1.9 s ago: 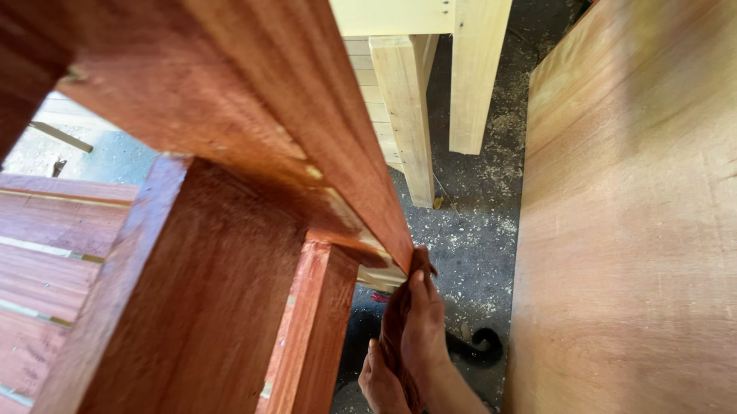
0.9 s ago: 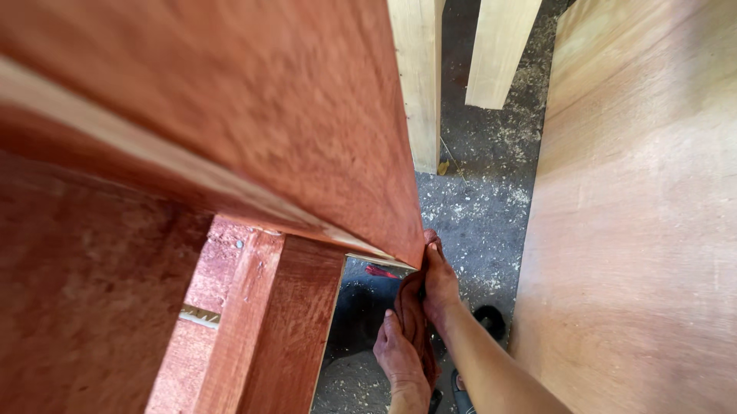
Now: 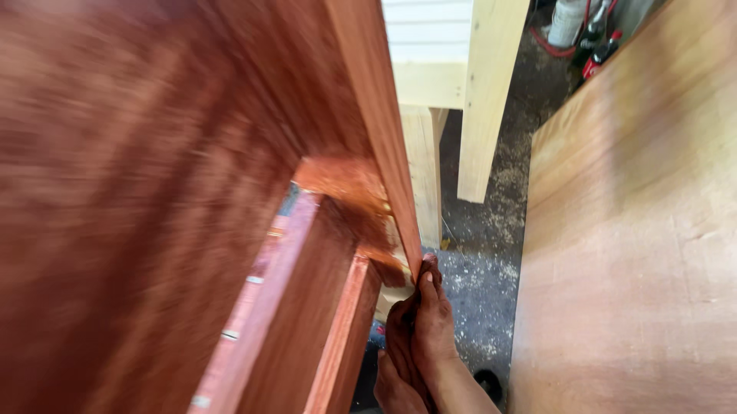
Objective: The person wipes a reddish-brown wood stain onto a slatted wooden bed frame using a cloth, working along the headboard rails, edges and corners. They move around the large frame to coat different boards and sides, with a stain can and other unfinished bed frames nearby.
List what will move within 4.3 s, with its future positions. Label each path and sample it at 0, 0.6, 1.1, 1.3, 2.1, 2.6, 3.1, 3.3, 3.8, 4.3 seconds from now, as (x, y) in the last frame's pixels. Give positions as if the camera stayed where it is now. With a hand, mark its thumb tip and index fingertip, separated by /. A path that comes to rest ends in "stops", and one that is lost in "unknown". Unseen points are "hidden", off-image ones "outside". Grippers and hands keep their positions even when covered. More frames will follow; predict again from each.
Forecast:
reddish-brown stained cloth: (403, 328) (443, 222) (400, 149) (423, 224) (427, 191) (426, 220) (430, 273) (420, 284) (431, 274) (464, 270)
left hand: (379, 351)/(396, 331) (396, 299)/(420, 285) (359, 249)/(373, 215) (392, 269)/(408, 252) (392, 245)/(429, 227) (404, 275)/(431, 257) (415, 312)/(433, 299) (410, 301)/(435, 289) (428, 299)/(391, 280) (461, 268)/(477, 257)
right hand: (430, 270)/(425, 251) (480, 170)/(461, 136) (337, 131)/(319, 43) (390, 209)/(374, 162) (373, 161)/(349, 79) (384, 211)/(365, 164) (406, 278)/(384, 243) (395, 289)/(380, 244) (449, 253)/(431, 221) (409, 247)/(401, 194)

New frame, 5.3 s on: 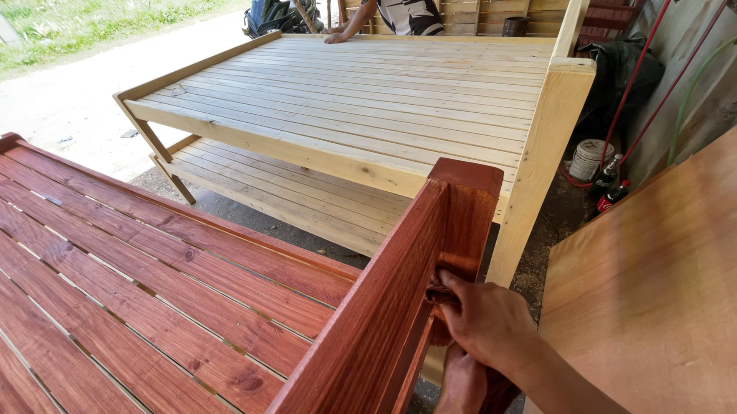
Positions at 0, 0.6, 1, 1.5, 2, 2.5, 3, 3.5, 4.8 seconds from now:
reddish-brown stained cloth: (466, 328) (478, 336) (494, 347) (536, 274) (468, 307) (452, 365) (479, 380) (501, 406) (469, 407)
left hand: (483, 330)/(491, 322) (479, 322)/(492, 313) (475, 319)/(491, 319) (509, 306)/(518, 292) (468, 332)/(478, 320) (451, 374)/(460, 369) (470, 398)/(457, 388) outside (447, 400)/(446, 387)
right hand: (441, 304)/(445, 277) (435, 297)/(437, 273) (437, 287)/(435, 288) (535, 225)/(526, 222) (467, 269)/(460, 264) (451, 340)/(450, 335) (485, 348)/(483, 340) (525, 361)/(516, 358) (511, 395)/(454, 412)

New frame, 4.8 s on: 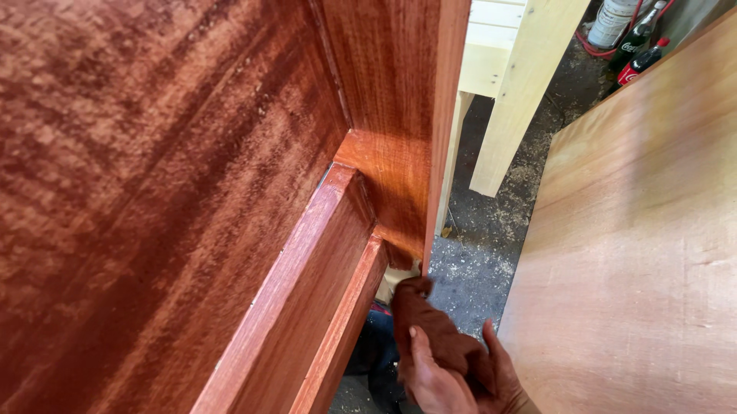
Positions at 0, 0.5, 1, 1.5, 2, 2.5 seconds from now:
reddish-brown stained cloth: (438, 331) (458, 322) (462, 320) (460, 313) (456, 338) (441, 347)
left hand: (413, 321)/(414, 304) (411, 284)/(396, 273) (402, 279)/(387, 268) (400, 283)/(392, 271) (385, 287)/(384, 279) (388, 294)/(392, 287)
right hand: (489, 321)/(415, 343) (480, 309)/(449, 312) (481, 312)/(452, 313) (473, 306)/(446, 307) (465, 316)/(442, 322) (448, 332)/(435, 335)

